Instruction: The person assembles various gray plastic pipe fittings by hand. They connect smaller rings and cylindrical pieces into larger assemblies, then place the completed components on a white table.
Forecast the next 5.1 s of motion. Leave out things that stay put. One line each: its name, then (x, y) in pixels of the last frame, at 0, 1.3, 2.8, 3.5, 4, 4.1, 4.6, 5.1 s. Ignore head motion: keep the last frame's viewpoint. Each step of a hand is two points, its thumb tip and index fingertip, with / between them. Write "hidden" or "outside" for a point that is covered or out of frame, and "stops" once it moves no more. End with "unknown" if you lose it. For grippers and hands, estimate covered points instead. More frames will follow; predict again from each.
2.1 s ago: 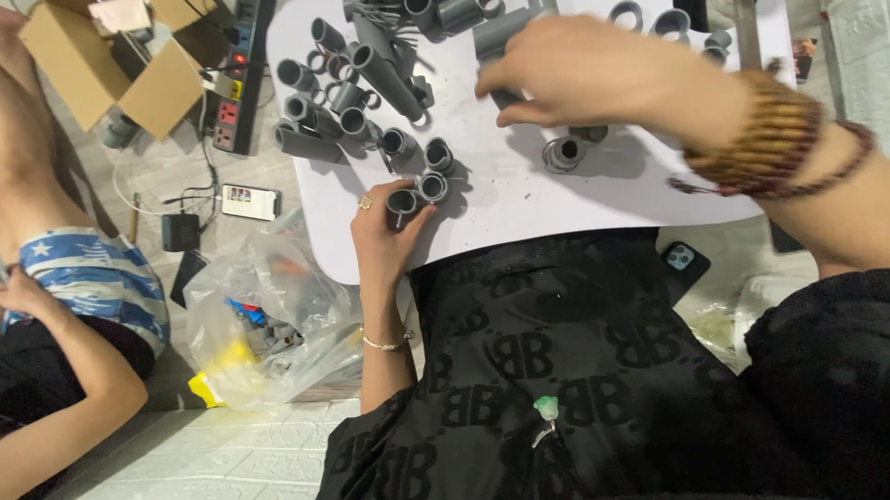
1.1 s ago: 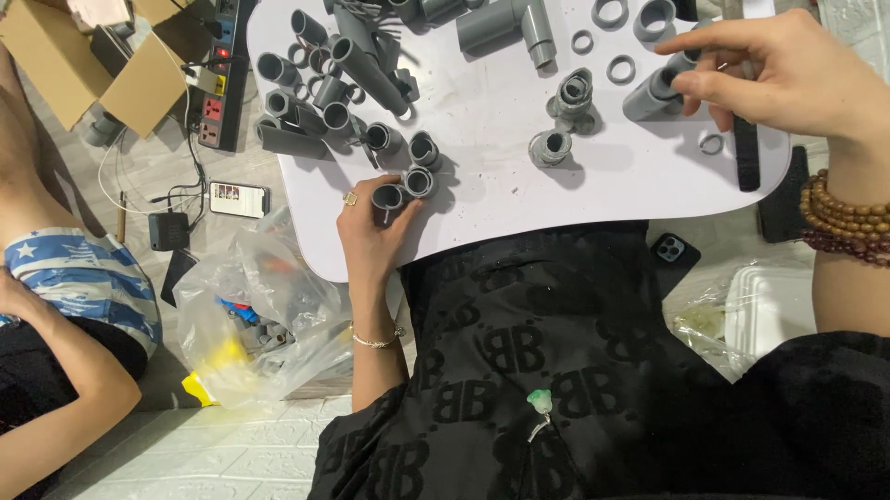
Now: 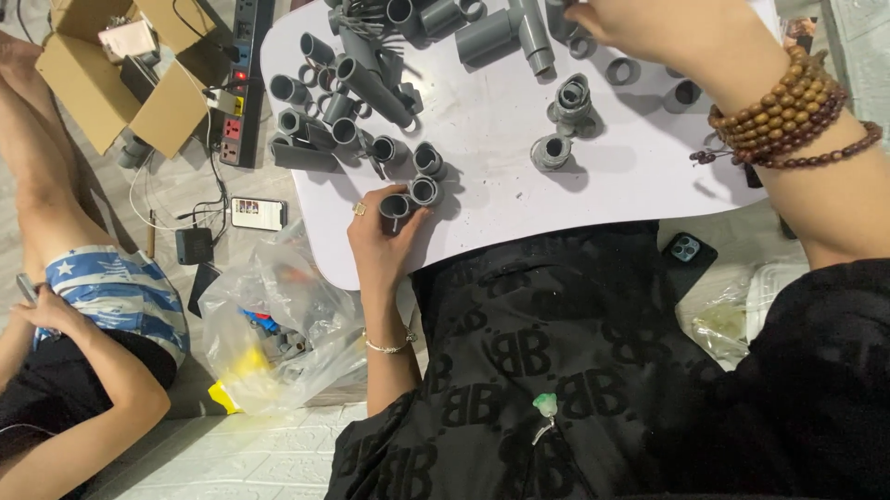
short gray collared bushing: (681, 96) hidden (700, 37) (665, 62) (642, 75) (635, 76) (630, 82) (652, 91)
flat gray plastic ring: (623, 71) (623, 71) (623, 71) (623, 71) (623, 71) (623, 71) (627, 86) (651, 95)
right hand: (575, 8)/(581, 7) outside (711, 34)/(732, 5) (663, 64)/(681, 59) (651, 60)/(649, 56) (642, 61)/(643, 58) (639, 65)/(643, 63) (674, 107)/(669, 83)

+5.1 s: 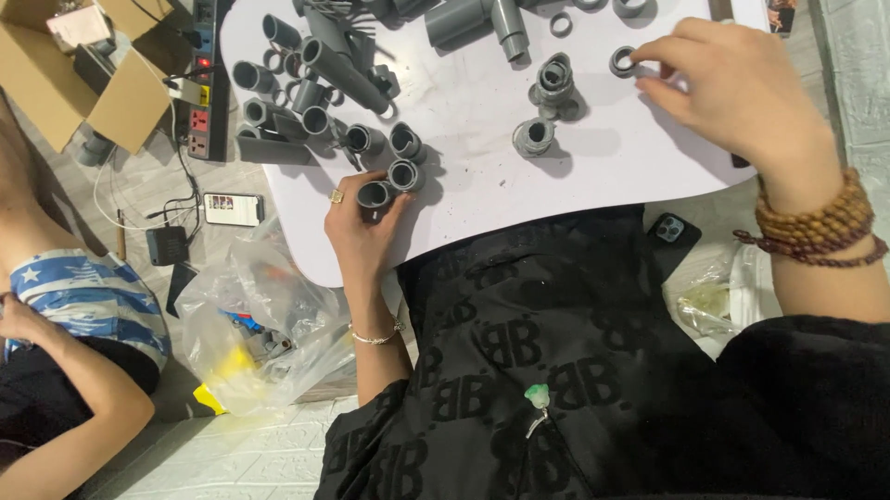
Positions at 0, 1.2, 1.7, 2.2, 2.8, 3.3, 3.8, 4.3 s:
short gray collared bushing: (624, 60) (620, 60) (632, 56) (656, 53) (593, 194) (531, 210) (467, 226) (461, 226)
flat gray plastic ring: (624, 64) (617, 66) (627, 62) (647, 61) (612, 72) stops
left hand: (414, 196)/(386, 180) (412, 197)/(383, 183) (411, 196)/(382, 179) (412, 201)/(379, 178) (418, 269)/(410, 256) (491, 250)/(479, 231) (464, 228)/(460, 219) (459, 232)/(455, 223)
right hand: (648, 76)/(642, 51) (615, 69)/(617, 47) (633, 62)/(639, 39) (659, 63)/(656, 38) (593, 212)/(597, 182) (489, 247)/(474, 238) (478, 237)/(466, 219) (476, 230)/(460, 219)

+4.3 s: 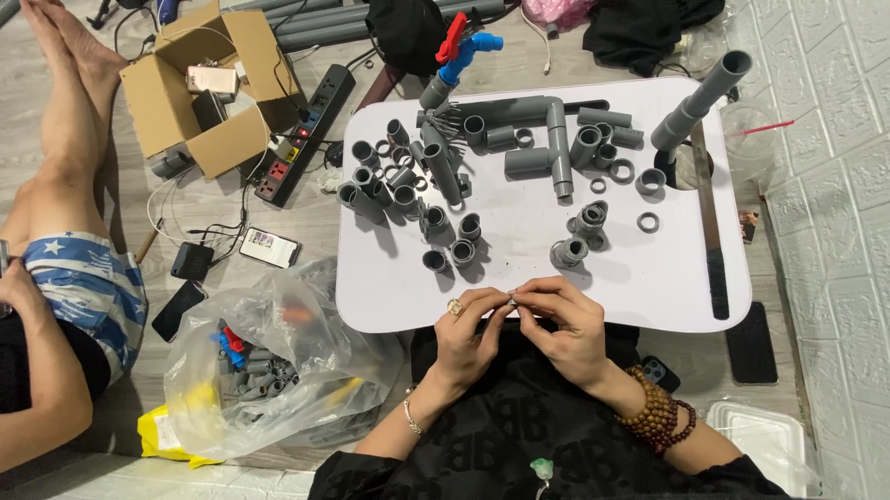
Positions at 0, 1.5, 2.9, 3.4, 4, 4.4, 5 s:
short gray collared bushing: (512, 299) (515, 291) (517, 303) (520, 299) (521, 303) (524, 304) (531, 314)
left hand: (509, 304)/(510, 295) (514, 299)/(513, 288) (513, 315)/(511, 287) (513, 302)/(512, 285) (514, 309)/(513, 297) (519, 316)/(516, 309) (514, 313)/(526, 312)
right hand: (520, 307)/(513, 293) (519, 286)/(517, 292) (527, 300)/(520, 287) (524, 310)/(523, 285) (525, 309)/(523, 289) (534, 310)/(536, 288) (539, 320)/(529, 311)

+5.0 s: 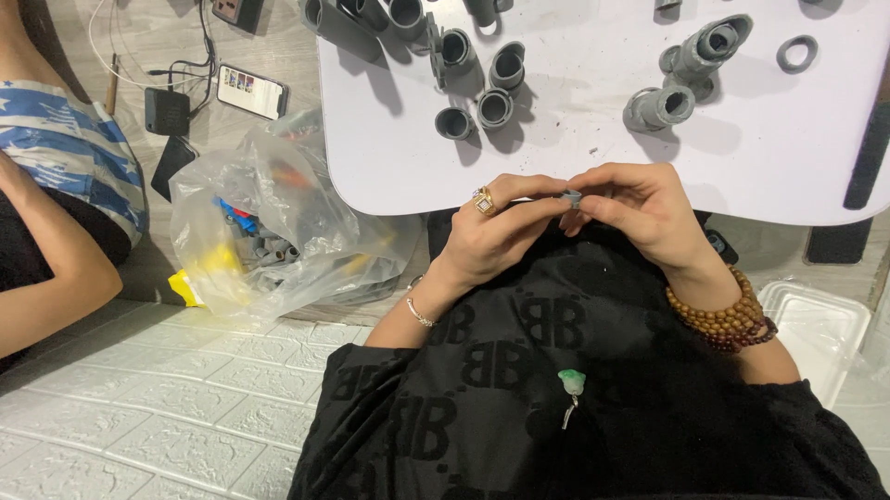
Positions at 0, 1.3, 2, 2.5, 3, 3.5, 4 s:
gray pipe piece with slanted end: (453, 124) (453, 124) (435, 136) (503, 193) (508, 194) (510, 189) (495, 193)
short gray collared bushing: (573, 200) (576, 208) (553, 201) stops
left hand: (549, 202)/(567, 204) (552, 218)/(562, 208) (453, 148)/(417, 112) (499, 213)/(489, 162) (508, 210)/(493, 167) (511, 204)/(496, 161) (506, 211)/(488, 166)
right hand: (582, 205)/(568, 191) (585, 209)/(564, 202) (566, 217)/(561, 179) (542, 215)/(555, 182) (539, 210)/(556, 180) (538, 210)/(558, 174) (555, 214)/(566, 175)

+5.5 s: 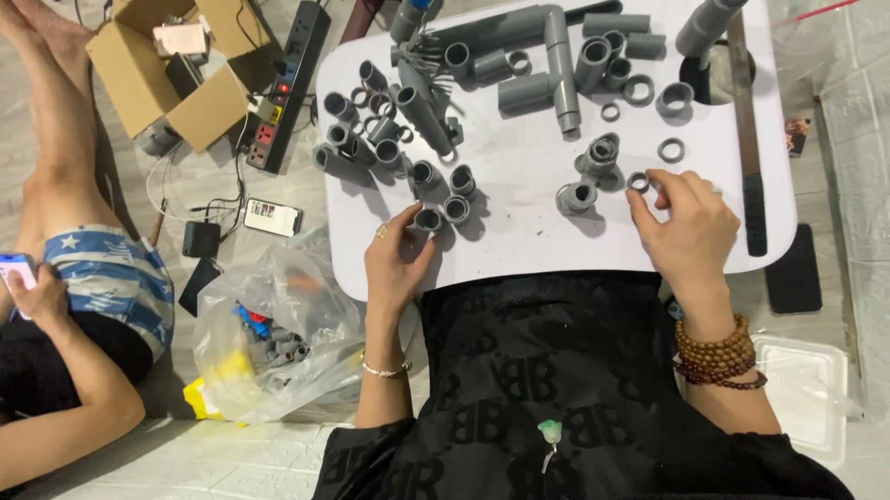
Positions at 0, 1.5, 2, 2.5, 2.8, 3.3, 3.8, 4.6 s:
short gray collared bushing: (638, 182) (640, 172) (626, 148) (612, 123) (616, 121) (622, 118) (628, 122) (615, 104)
right hand: (635, 192)/(646, 176) (637, 180)/(652, 179) (645, 173)/(647, 157) (632, 125)/(636, 121) (622, 130)/(632, 105) (618, 123)/(634, 104) (624, 129)/(641, 114) (637, 130)/(648, 131)

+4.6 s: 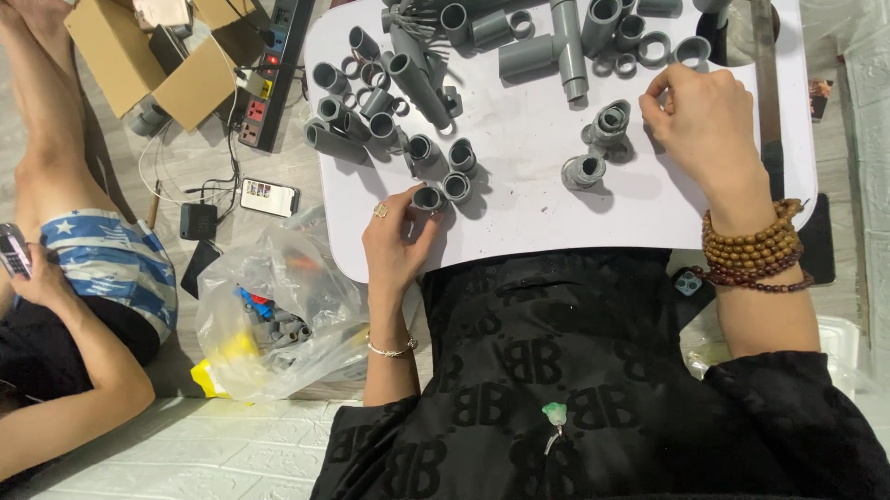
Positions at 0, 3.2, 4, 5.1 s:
gray pipe piece with slanted end: (426, 200) (401, 207) (462, 259) (457, 260)
angle-cut gray pipe sleeve: hidden (505, 53) (516, 242) (505, 251)
left hand: (436, 219)/(423, 189) (420, 225)/(396, 191) (473, 283)/(449, 244) (477, 278)/(463, 241)
right hand: (648, 96)/(659, 97) (543, 51)/(556, 48) (531, 260)/(529, 215) (514, 263)/(502, 232)

